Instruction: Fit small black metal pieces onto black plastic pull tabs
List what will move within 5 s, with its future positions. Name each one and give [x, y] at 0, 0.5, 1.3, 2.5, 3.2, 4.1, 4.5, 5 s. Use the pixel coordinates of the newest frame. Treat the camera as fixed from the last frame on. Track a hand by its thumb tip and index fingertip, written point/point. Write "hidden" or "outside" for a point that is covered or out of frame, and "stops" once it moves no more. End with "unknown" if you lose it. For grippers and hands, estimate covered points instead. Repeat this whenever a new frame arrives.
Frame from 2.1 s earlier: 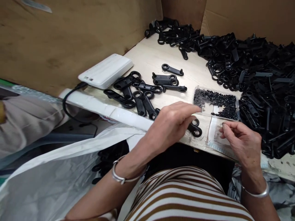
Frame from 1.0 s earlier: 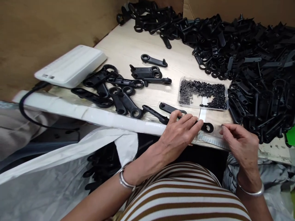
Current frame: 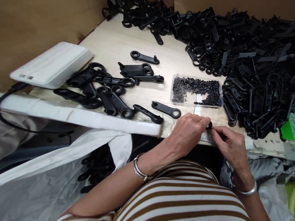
black plastic pull tab with ring end: [208, 125] [209, 125] [201, 126] [204, 126] [199, 126] [200, 113] [196, 113] [194, 119]
left hand: [200, 124]/[205, 125] [199, 122]/[205, 127] [197, 127]/[202, 123] [197, 127]/[201, 124] [192, 127]/[199, 124] [192, 125]/[201, 120] [195, 128]/[200, 126] [186, 119]/[191, 120]
right hand: [214, 131]/[210, 132] [213, 130]/[209, 132] [210, 129]/[208, 130] [208, 127]/[209, 135] [211, 117]/[208, 120] [219, 119]/[216, 118] [218, 121]/[215, 121] [219, 122]/[216, 122]

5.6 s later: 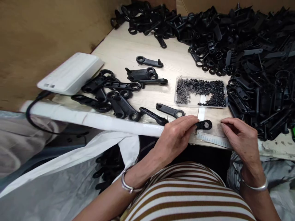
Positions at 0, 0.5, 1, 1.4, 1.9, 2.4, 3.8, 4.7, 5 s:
black plastic pull tab with ring end: [200, 125] [200, 134] [198, 129] [197, 129] [197, 129] [197, 129] hidden hidden [204, 128]
left hand: [195, 126]/[200, 123] [194, 137]/[199, 133] [193, 127]/[196, 124] [184, 112]/[186, 118] [186, 111]/[190, 119] [213, 129]/[209, 122] [210, 134]/[207, 127] [202, 132]/[209, 128] [194, 132]/[200, 131]
right hand: [224, 124]/[220, 123] [223, 126]/[220, 125] [223, 126]/[221, 124] [221, 125]/[219, 124] [218, 126]/[217, 126] [218, 133]/[220, 129] [211, 134]/[206, 132] [215, 130]/[211, 133] [219, 131]/[217, 134]

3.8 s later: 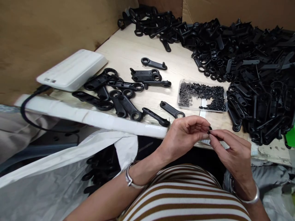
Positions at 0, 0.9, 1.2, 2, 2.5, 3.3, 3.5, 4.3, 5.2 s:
left hand: [211, 137]/[209, 129] [203, 134]/[210, 131] [195, 134]/[201, 133] [196, 134]/[202, 130] [197, 134]/[203, 128] [196, 134]/[203, 130] [195, 134]/[202, 129] [197, 133]/[202, 130] [199, 136]/[209, 133]
right hand: [212, 136]/[207, 135] [215, 133]/[212, 136] [219, 135]/[217, 137] [208, 135]/[206, 140] [209, 134]/[206, 136] [208, 132]/[208, 140] [210, 134]/[206, 139] [211, 132]/[215, 122] [214, 128]/[213, 118]

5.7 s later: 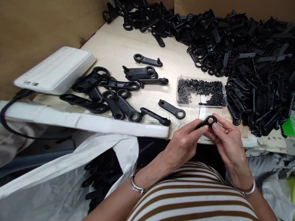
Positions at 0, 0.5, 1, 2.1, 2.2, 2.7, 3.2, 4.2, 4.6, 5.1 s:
black plastic pull tab with ring end: [172, 109] [172, 109] [172, 109] [176, 108] [175, 111] [188, 122] [177, 120] stops
small black metal piece: hidden hidden hidden hidden hidden hidden [213, 101] [209, 125] [208, 131] [206, 132]
left hand: [198, 133]/[209, 128] [200, 131]/[205, 120] [202, 133]/[209, 121] [168, 100]/[170, 111] [169, 102]/[173, 112] [176, 113]/[179, 123] [196, 89]/[193, 97] [208, 125]/[203, 125] [211, 134]/[205, 127] [213, 136]/[206, 128]
right hand: [212, 124]/[214, 115] [210, 125]/[211, 113] [213, 121]/[213, 108] [253, 102]/[250, 92] [249, 103]/[247, 93] [207, 95]/[207, 98] [212, 99]/[213, 101] [210, 127]/[209, 123] [211, 134]/[211, 130] [207, 136]/[207, 132]

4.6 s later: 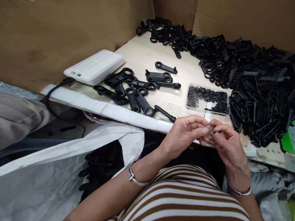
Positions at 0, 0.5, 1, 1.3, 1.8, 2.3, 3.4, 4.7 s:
black plastic pull tab with ring end: [186, 119] [186, 119] [186, 119] [186, 119] [186, 119] [186, 119] [186, 119] [199, 126]
left hand: [216, 132]/[210, 127] [217, 134]/[210, 129] [215, 133]/[210, 129] [212, 133]/[209, 128] [208, 133]/[210, 129] [208, 132]/[209, 129] [206, 135]/[208, 131] [194, 128]/[195, 133]
right hand: [214, 134]/[215, 131] [211, 136]/[211, 134] [210, 133]/[210, 131] [212, 134]/[209, 133] [212, 134]/[209, 132] [211, 135]/[208, 133] [211, 136]/[207, 135] [212, 131]/[209, 132]

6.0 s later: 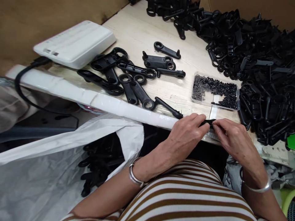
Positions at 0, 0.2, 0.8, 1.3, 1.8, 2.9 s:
black plastic pull tab with ring end: [207, 122] [208, 123] [206, 122] [211, 123] [215, 123] [220, 124]
left hand: [201, 126]/[204, 129] [204, 129]/[205, 130] [203, 128]/[204, 130] [200, 128]/[205, 129] [198, 126]/[215, 127] [212, 130]/[223, 121]
right hand: [214, 127]/[212, 129] [214, 126]/[215, 132] [218, 127]/[211, 131] [225, 126]/[221, 127] [227, 124]/[221, 114] [222, 122]/[218, 114]

